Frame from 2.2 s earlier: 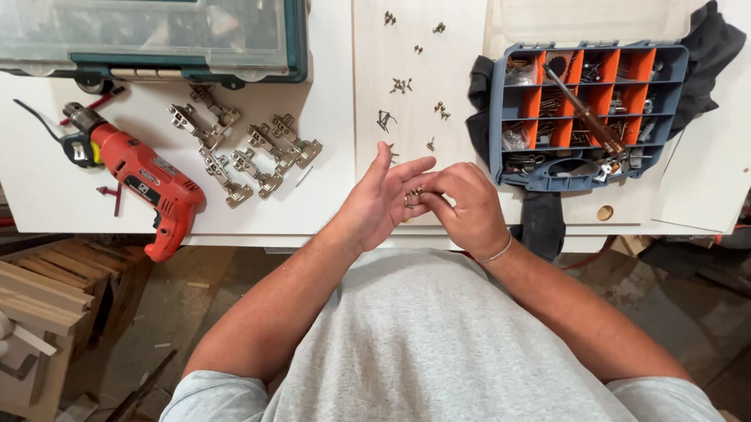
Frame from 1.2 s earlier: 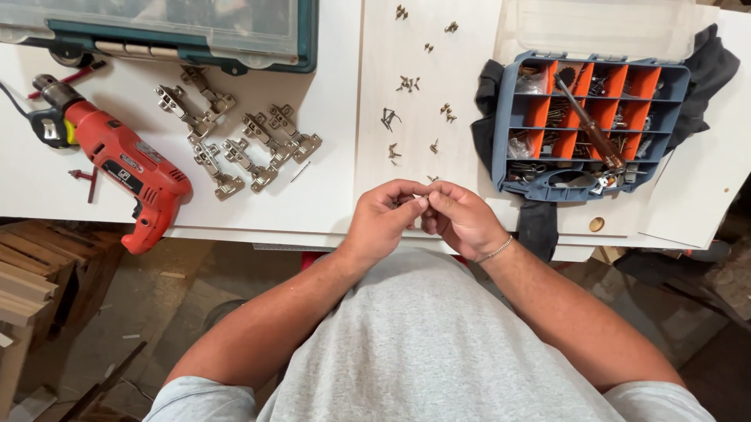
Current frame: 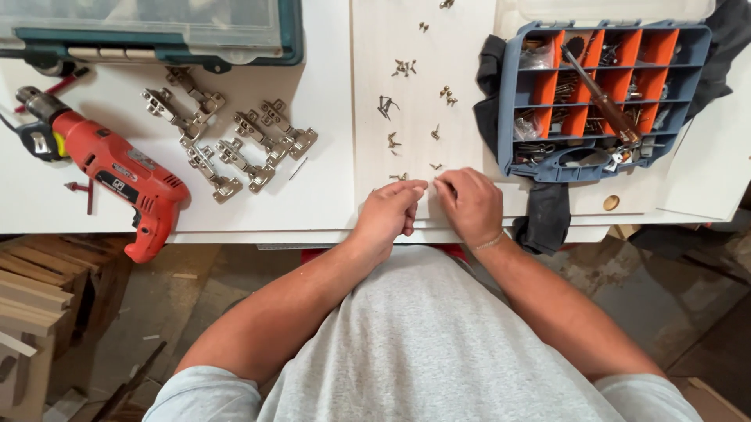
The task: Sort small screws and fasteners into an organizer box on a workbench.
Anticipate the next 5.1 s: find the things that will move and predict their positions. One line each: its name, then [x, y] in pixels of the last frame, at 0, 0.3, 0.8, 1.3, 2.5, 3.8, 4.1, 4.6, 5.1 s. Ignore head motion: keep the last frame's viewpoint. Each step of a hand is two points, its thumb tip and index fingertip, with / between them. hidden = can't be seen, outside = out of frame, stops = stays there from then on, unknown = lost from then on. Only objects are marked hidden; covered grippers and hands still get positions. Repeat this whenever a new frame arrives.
few small screws: hidden hidden [380, 198] [387, 200] [421, 212] [415, 211] [423, 209] hidden hidden
left hand: [420, 190]/[427, 187] [391, 186]/[401, 184] [326, 153]/[395, 157] [339, 150]/[404, 161] [414, 210]/[418, 215] [407, 208]/[411, 209] [417, 208]/[418, 210] [387, 184]/[387, 173] [388, 184]/[388, 174]
right hand: [434, 180]/[439, 180] [430, 172]/[441, 175] [417, 199]/[418, 187] [396, 196]/[393, 188] [422, 213]/[422, 208] [418, 210]/[418, 207] [429, 209]/[429, 207] [417, 189]/[427, 189] [409, 184]/[419, 181]

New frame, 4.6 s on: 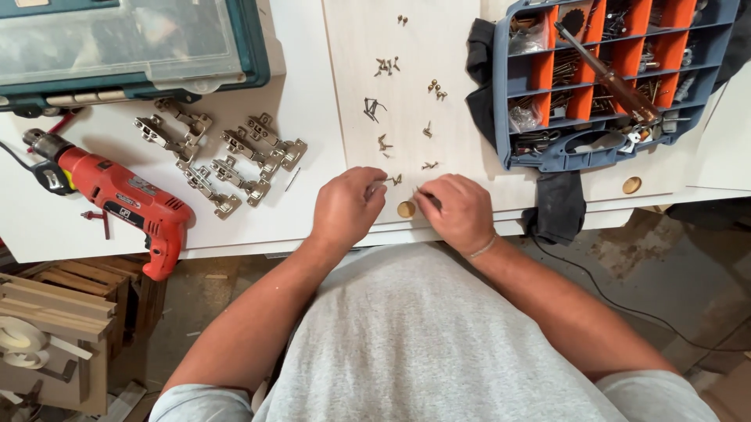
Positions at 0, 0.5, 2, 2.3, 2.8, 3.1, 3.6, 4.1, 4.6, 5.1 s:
left hand: [383, 189]/[382, 177] [385, 188]/[383, 177] [304, 153]/[366, 152] [299, 154]/[362, 152] [308, 155]/[360, 159] [309, 155]/[358, 161] [313, 155]/[361, 163] [271, 150]/[333, 151] [263, 158]/[362, 149] [341, 143]/[358, 157]
right hand: [413, 192]/[422, 192] [405, 187]/[415, 183] [408, 188]/[410, 179] [411, 194]/[409, 185] [410, 190]/[416, 185] [422, 190]/[430, 187] [435, 171]/[439, 169] [432, 183]/[434, 178] [360, 196]/[358, 182] [371, 192]/[369, 188]

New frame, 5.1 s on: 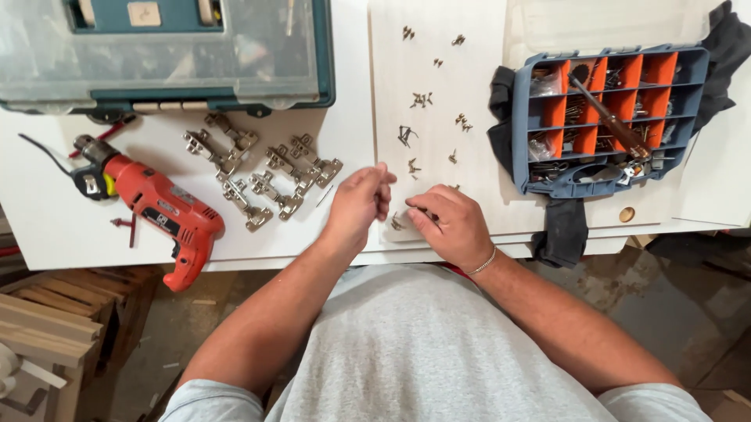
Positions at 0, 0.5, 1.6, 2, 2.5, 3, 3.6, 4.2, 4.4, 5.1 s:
brown-handled screwdriver: [609, 118] [609, 118] [609, 118] [611, 126] [598, 130] [598, 128] [597, 125] [594, 125] [594, 124] [599, 129]
left hand: [382, 164]/[393, 178] [424, 61]/[448, 68] [411, 125]/[397, 128] [424, 127]/[405, 128] [439, 102]/[414, 122] [446, 164]/[446, 159] [450, 163]/[449, 165] [452, 169]/[451, 177] [448, 172]/[447, 178] [463, 170]/[460, 172]
right hand: [410, 209]/[409, 204] [446, 210]/[443, 206] [556, 192]/[550, 189] [620, 156]/[637, 144] [615, 161]/[636, 138] [618, 156]/[633, 135] stops

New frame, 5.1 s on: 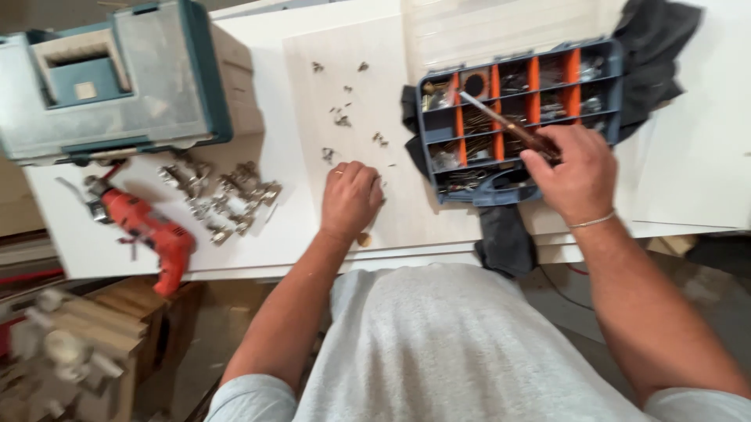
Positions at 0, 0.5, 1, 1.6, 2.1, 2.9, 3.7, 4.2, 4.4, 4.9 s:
brown-handled screwdriver: [513, 128] [629, 99] [577, 103] [597, 89] [604, 87] [612, 86] [608, 108] [607, 96] [596, 106] [606, 102]
left hand: [376, 178]/[377, 181] [398, 176]/[387, 154] [420, 164]/[411, 159] [493, 85]/[496, 81] [496, 82]/[499, 82] [495, 72]/[495, 109] [512, 78]/[512, 96] [485, 73]/[491, 101] [482, 81]/[487, 104] [501, 82]/[504, 100]
right hand: [527, 152]/[541, 136] [641, 108]/[670, 95] [568, 99]/[581, 92] [588, 97]/[601, 87] [617, 77]/[619, 78] [593, 96]/[602, 93] [648, 98]/[641, 106] [595, 107]/[605, 98] [582, 112]/[591, 107] [642, 90]/[635, 98]

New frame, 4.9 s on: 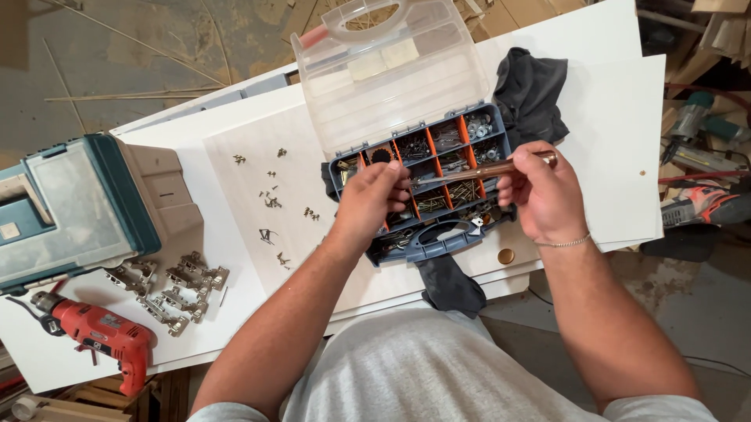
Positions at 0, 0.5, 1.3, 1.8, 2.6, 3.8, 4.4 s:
brown-handled screwdriver: [485, 171] [478, 177] [476, 179] [466, 175] [482, 176] [483, 169] [475, 171]
left hand: [394, 163]/[405, 174] [371, 162]/[387, 185] [400, 166]/[416, 192] [338, 163]/[357, 171] [395, 166]/[409, 177] [381, 166]/[396, 174] [370, 169]/[386, 188]
right hand: [517, 153]/[514, 159] [474, 176]/[483, 171] [500, 170]/[500, 167] [465, 178]/[475, 166] [515, 159]/[512, 162] [515, 155]/[514, 157] [473, 176]/[480, 165]

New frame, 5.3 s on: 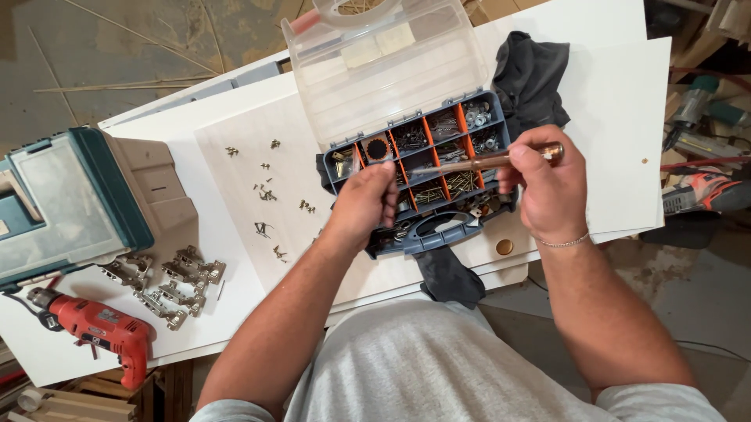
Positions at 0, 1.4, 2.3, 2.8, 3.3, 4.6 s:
brown-handled screwdriver: [485, 162] [461, 179] [465, 180] [361, 238] stops
handful of brass screws: hidden [334, 224] [209, 289] [205, 347] [198, 362] [219, 342]
left hand: [389, 165]/[398, 188] [307, 195]/[349, 190] [168, 272]/[213, 253] [139, 320]/[216, 298] [128, 331]/[212, 315] [145, 324]/[232, 303]
right hand: [513, 146]/[514, 147] [461, 187]/[473, 170] [493, 189]/[518, 175] [235, 343]/[228, 331] [223, 351]/[211, 343] [216, 362]/[209, 354]

